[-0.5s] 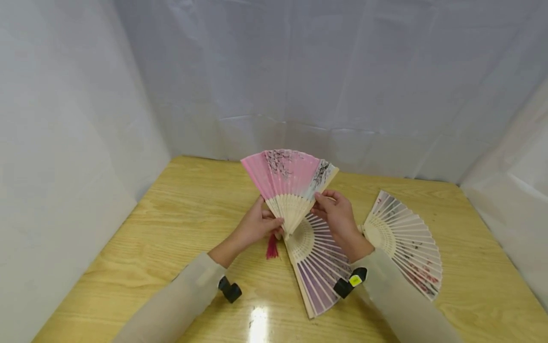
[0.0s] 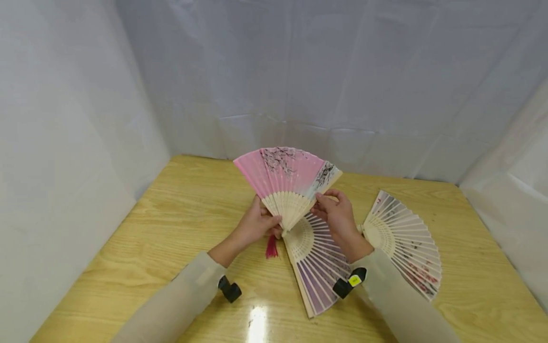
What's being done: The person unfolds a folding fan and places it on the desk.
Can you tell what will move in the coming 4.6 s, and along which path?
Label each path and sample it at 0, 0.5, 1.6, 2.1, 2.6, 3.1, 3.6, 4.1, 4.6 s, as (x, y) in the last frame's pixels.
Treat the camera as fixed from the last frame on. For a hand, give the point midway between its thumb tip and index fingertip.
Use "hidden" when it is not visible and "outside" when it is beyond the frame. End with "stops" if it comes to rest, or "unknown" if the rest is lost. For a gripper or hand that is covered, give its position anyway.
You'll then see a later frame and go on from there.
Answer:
pink folding fan with blossom pattern: (289, 186) (288, 183) (285, 178) (285, 177) (284, 177) (281, 175) (282, 175) (278, 174) (276, 173)
left hand: (271, 205) (270, 205) (263, 200) (262, 197) (261, 197) (258, 196) (258, 193) (251, 191) (248, 190)
right hand: (312, 193) (313, 192) (313, 199) (314, 202) (313, 207) (311, 209) (310, 215) (307, 219) (299, 222)

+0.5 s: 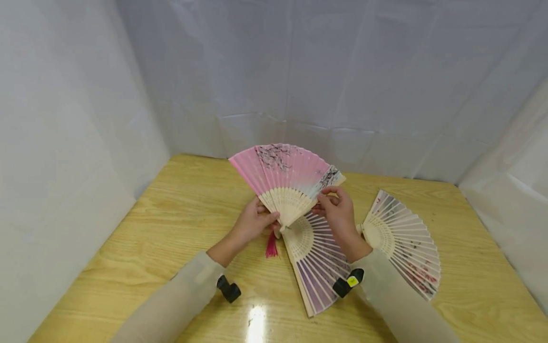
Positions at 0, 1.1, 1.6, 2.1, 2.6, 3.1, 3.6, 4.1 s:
pink folding fan with blossom pattern: (288, 183) (285, 177) (285, 176) (284, 176) (281, 174) (282, 175) (278, 174) (276, 173)
left hand: (270, 205) (263, 199) (262, 197) (261, 197) (258, 196) (258, 192) (251, 190) (248, 189)
right hand: (313, 191) (313, 198) (314, 201) (313, 207) (311, 209) (310, 214) (307, 219) (299, 222)

